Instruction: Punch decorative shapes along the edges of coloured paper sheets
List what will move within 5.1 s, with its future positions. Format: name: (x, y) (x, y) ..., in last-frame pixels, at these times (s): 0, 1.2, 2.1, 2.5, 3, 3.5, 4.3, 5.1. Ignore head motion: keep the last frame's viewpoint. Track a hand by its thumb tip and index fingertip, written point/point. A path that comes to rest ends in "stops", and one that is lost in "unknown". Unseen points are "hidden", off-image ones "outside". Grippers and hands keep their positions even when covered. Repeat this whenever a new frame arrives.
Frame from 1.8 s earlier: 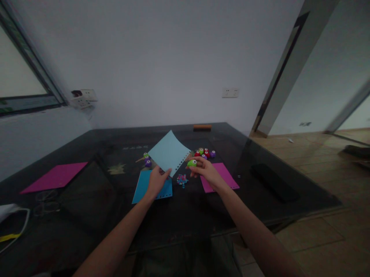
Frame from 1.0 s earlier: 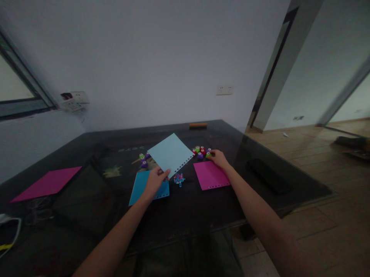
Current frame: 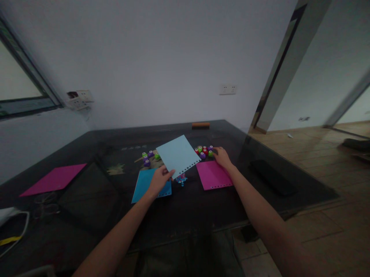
pale blue paper sheet: (179, 156) (190, 157) (215, 170) (216, 172) stops
left hand: (175, 171)/(175, 169) (176, 166)/(175, 166) (203, 176)/(204, 174) (199, 177)/(200, 173) (203, 181)/(203, 173) (202, 183)/(203, 175) (202, 183)/(203, 175) (145, 165)/(148, 164)
right hand: (214, 153)/(212, 148) (203, 156)/(205, 155) (227, 167)/(226, 163) (227, 168)/(226, 165) (227, 169)/(226, 165) (227, 169)/(226, 165) (227, 167)/(226, 164) (226, 164)/(225, 162)

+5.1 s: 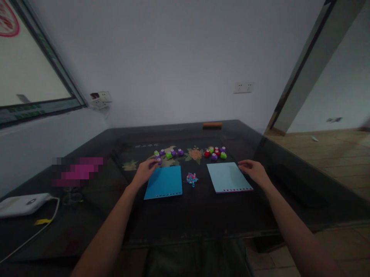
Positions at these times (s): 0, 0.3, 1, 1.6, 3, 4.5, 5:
bright turquoise paper sheet: (165, 182) (165, 182) (165, 182) (165, 180) (175, 160) (190, 161) (197, 154)
left hand: (157, 163)/(160, 162) (156, 166)/(159, 165) (161, 177)/(160, 166) (161, 177)/(160, 166) (167, 166)/(166, 172) (181, 171)/(180, 178) (152, 160)/(154, 157)
right hand: (240, 166)/(239, 164) (228, 161)/(227, 159) (172, 178)/(175, 165) (173, 178)/(174, 164) unknown

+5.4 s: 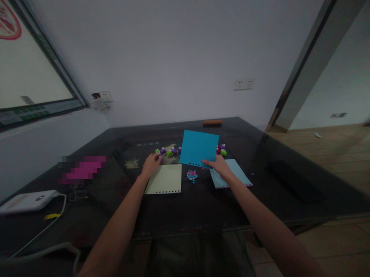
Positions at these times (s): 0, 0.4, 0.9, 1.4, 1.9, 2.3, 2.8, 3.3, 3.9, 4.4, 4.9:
bright turquoise paper sheet: (199, 149) (199, 150) (199, 150) (200, 148) (203, 145) (204, 143) (204, 143) (204, 143) (204, 143) (201, 145) (199, 147)
purple frog-shaped paper punch: (158, 158) (160, 159) (161, 160) (165, 156) (182, 163) stops
left hand: (161, 159)/(161, 157) (162, 162)/(162, 159) (164, 162)/(163, 159) (169, 159)/(167, 155) (187, 165)/(188, 163) stops

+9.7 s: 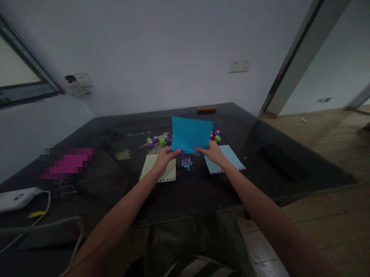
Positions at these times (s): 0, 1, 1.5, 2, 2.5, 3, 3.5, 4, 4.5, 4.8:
right hand: (196, 149)/(197, 151) (195, 149)/(197, 150) (196, 149)/(197, 150) (196, 149)/(197, 150) (196, 149)/(197, 149) (196, 148)/(197, 148) (201, 143)/(201, 139) (201, 144)/(203, 136) stops

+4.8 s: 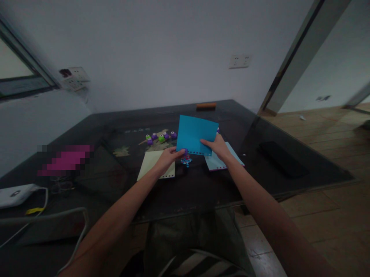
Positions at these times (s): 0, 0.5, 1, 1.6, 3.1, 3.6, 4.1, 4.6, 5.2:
bright turquoise paper sheet: (197, 135) (197, 136) (196, 137) (196, 137) (196, 136) (197, 139) (207, 148) (206, 148) (211, 147)
purple frog-shaped paper punch: (183, 151) (185, 152) (184, 153) (185, 153) (185, 154) (187, 157) (195, 166) stops
left hand: (185, 151)/(187, 149) (188, 157)/(187, 149) (187, 154)/(188, 151) (187, 152)/(188, 151) (187, 155)/(182, 155) (190, 159)/(189, 152) (197, 168)/(195, 161) (197, 169)/(194, 162) (195, 166)/(194, 162)
right hand: (201, 140)/(202, 133) (201, 140)/(202, 134) (201, 141)/(202, 134) (201, 141)/(202, 135) (200, 140)/(202, 134) (202, 142)/(202, 136) (211, 151)/(212, 145) (211, 152)/(211, 147) (213, 152)/(213, 143)

